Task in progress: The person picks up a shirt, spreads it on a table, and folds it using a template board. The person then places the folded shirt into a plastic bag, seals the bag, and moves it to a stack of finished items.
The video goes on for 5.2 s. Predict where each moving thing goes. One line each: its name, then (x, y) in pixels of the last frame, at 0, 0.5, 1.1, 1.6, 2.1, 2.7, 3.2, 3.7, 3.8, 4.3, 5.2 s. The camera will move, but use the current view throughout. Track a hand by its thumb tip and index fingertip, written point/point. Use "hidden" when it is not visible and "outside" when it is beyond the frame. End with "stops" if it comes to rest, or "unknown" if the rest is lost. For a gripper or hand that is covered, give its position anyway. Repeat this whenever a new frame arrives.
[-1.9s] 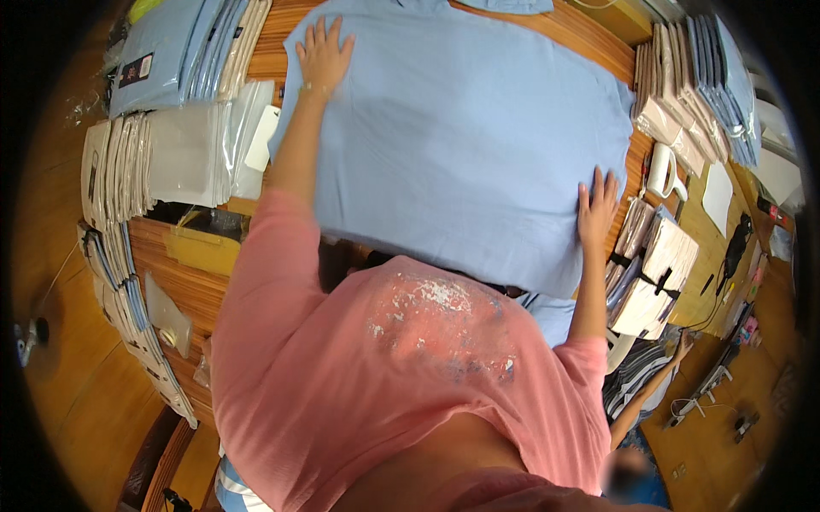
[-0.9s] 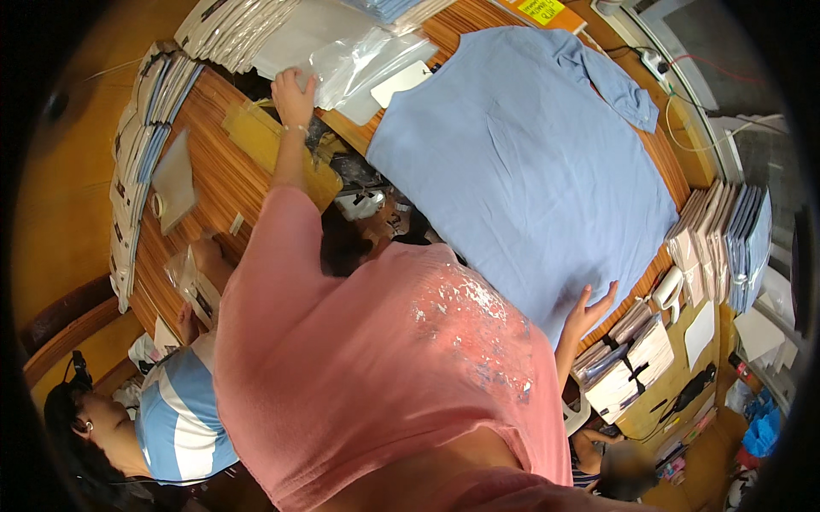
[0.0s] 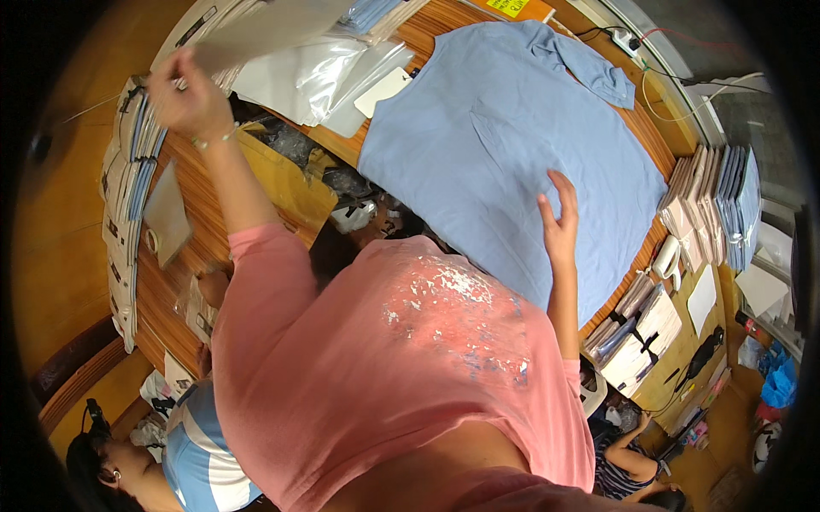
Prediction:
light blue shirt: (519, 160) (519, 160) (519, 160) (519, 160) (519, 160) (524, 193) (552, 179) (549, 169) (555, 168) (539, 182) (502, 169)
tan cardboard template board: (263, 28) (494, 123) (468, 112) (468, 115) (576, 139) stops
left hand: (191, 50)/(183, 56) (412, 107)/(404, 95) (442, 154)/(452, 124) (440, 154)/(449, 127) (428, 195)/(432, 178) (411, 189)/(422, 190) (478, 139)/(479, 111) (518, 132)/(524, 122) (519, 132)/(525, 122) (504, 150)/(517, 140) (429, 142)/(420, 114)
right hand: (538, 196)/(550, 171) (545, 162)/(560, 153) (515, 143)/(535, 135) (512, 149)/(527, 132) (521, 182)/(533, 172) (545, 337)/(548, 334) (631, 293)/(634, 285) (640, 268)/(634, 259) (638, 264)/(633, 256) (583, 263)/(605, 259) (529, 28)/(529, 31)

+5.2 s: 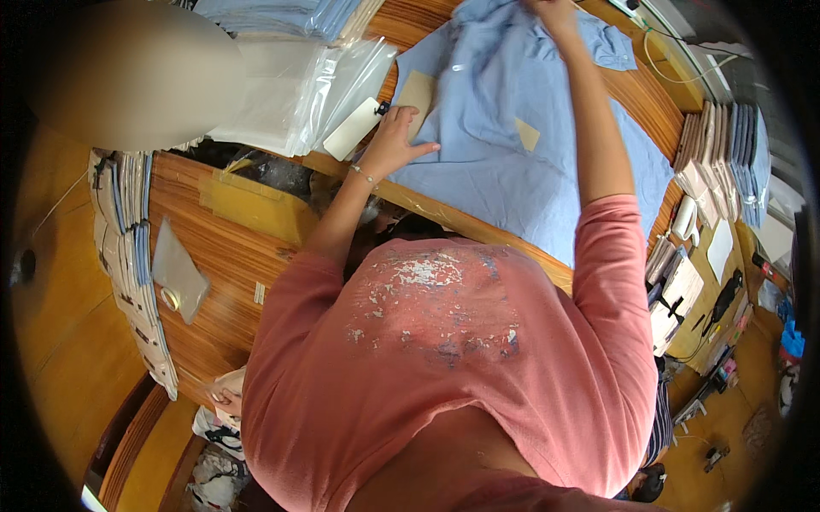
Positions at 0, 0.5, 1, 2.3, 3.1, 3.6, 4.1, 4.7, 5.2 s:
light blue shirt: (512, 154) (550, 179) (593, 204) (585, 215) (519, 179) (582, 227) (592, 248) (572, 219) (546, 216)
left hand: (433, 142)/(416, 113) (443, 143)/(444, 137) (385, 142)/(395, 139) (398, 164)/(395, 157) (396, 194)/(404, 179) (579, 186)/(582, 165) (576, 202)/(573, 187) (573, 231)/(579, 221) (561, 249)/(567, 242)
right hand: outside (634, 137)/(626, 127) (582, 256)/(577, 243) (625, 285)/(623, 276) (535, 69)/(523, 53) (598, 162)/(603, 144) (588, 200)/(594, 184) unknown

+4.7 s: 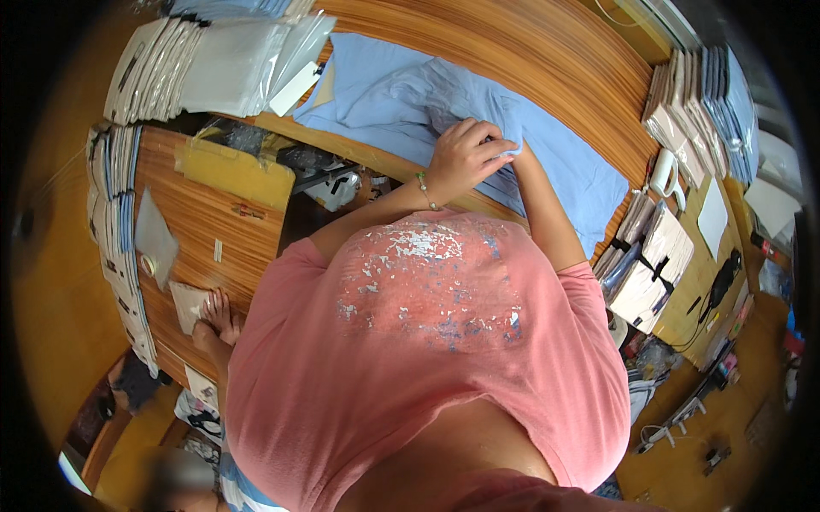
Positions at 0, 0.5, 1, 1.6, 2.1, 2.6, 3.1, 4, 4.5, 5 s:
light blue shirt: (461, 109) (448, 115) (454, 121) (456, 119) (466, 126) (468, 126) (460, 130) (455, 137) stops
left hand: (507, 159)/(511, 146) (497, 182)/(502, 172) (416, 78)/(413, 72) (398, 75)/(400, 71) (425, 96)/(424, 95) (429, 100)/(426, 98) (439, 100)/(437, 96) (450, 111)/(448, 102) (452, 113)/(450, 104) (453, 109)/(455, 101)

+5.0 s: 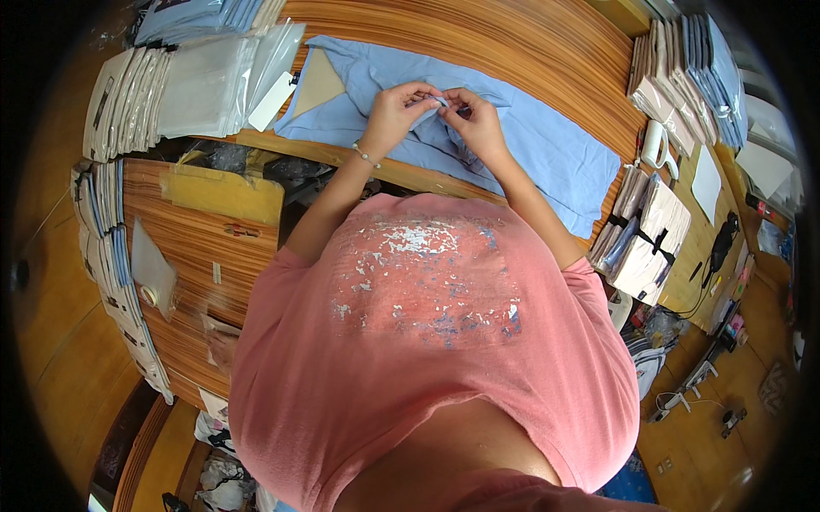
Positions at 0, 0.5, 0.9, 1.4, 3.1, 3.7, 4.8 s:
light blue shirt: (442, 132) (438, 132) (438, 134) (437, 132) (458, 123) (446, 130) (461, 129)
small thread snips: (639, 140) (639, 140) (639, 140) (639, 140) (525, 83) (441, 96) (639, 135)
left hand: (436, 103)/(438, 95) (431, 102)/(432, 95) (432, 100)/(431, 95) (434, 97)/(427, 97) (426, 81)/(424, 79) (429, 81)/(429, 81) (403, 66)/(391, 79)
right hand: (442, 109)/(445, 98) (440, 108)/(444, 104) (439, 108)/(443, 107) (440, 108)/(444, 105) (522, 91)/(531, 79) (437, 102)/(449, 91) (461, 197)/(467, 179)

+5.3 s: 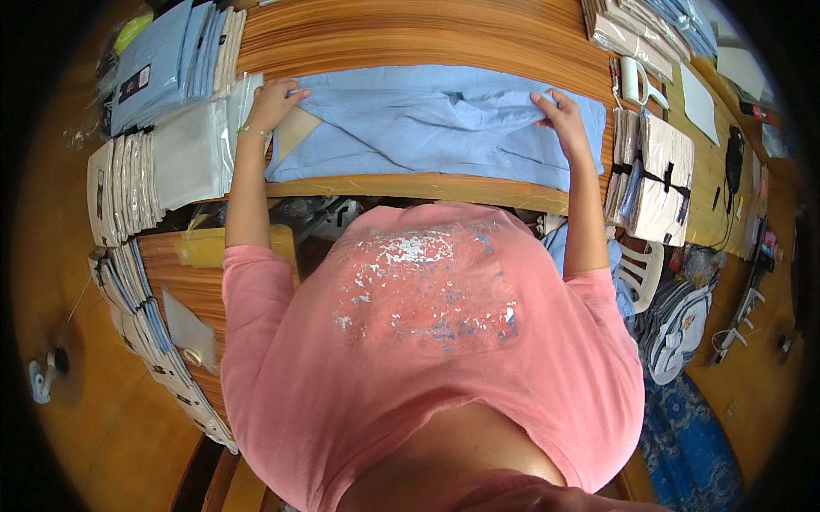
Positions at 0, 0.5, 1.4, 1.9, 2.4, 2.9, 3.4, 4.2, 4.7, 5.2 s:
light blue shirt: (429, 122) (435, 123) (413, 122) (415, 123) (411, 123) (438, 137) (446, 122) (444, 116) (439, 119) (425, 112)
tan cardboard template board: (295, 131) (295, 131) (295, 131) (295, 131) (295, 131) (373, 87) (408, 69) hidden hidden hidden
shirt hang tag: (256, 151) (256, 151) (256, 151) (256, 151) (256, 151) (305, 94) (408, 17) stops
left hand: (311, 95)/(298, 94) (501, 142)/(501, 102) (484, 136)/(475, 106) (510, 120)/(525, 103) (526, 180)/(515, 135) (455, 171)/(470, 165) (370, 111)/(366, 94) (364, 104)/(363, 97) (350, 93)/(349, 95) (468, 163)/(468, 151)
right hand: (529, 96)/(530, 102) (581, 143)/(601, 141) (536, 131)/(533, 114) (531, 130)/(533, 126) (545, 102)/(530, 84) (530, 121)/(506, 120) (469, 68)/(470, 67) (462, 50)/(451, 42) (451, 50)/(447, 40) (444, 46)/(443, 36)

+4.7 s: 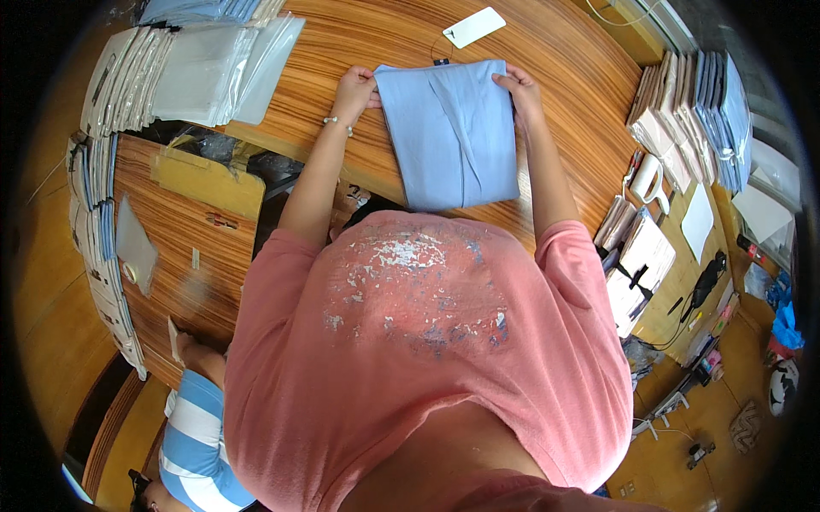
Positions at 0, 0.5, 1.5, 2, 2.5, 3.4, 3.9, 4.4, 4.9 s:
light blue shirt: (448, 134) (439, 122) (502, 87) (462, 157) (456, 148) stops
shirt hang tag: (474, 27) (474, 27) (474, 27) (474, 27) (474, 27) (474, 27) (474, 27) (442, 122) (502, 154)
left hand: (377, 75)/(374, 76) (459, 189)/(463, 178) (415, 58)/(429, 42) (396, 165)/(410, 163) (495, 93)/(498, 91) (472, 56)/(465, 80) (399, 141)/(395, 133) (433, 154)/(434, 136) (435, 169)/(438, 161)
right hand: (493, 75)/(493, 65) (487, 68)/(492, 58) (583, 120)/(591, 107) (506, 227)/(491, 211) (498, 96)/(504, 87) (509, 101)/(505, 94) (500, 185)/(500, 188) (450, 155)/(458, 151) (486, 182)/(491, 176)

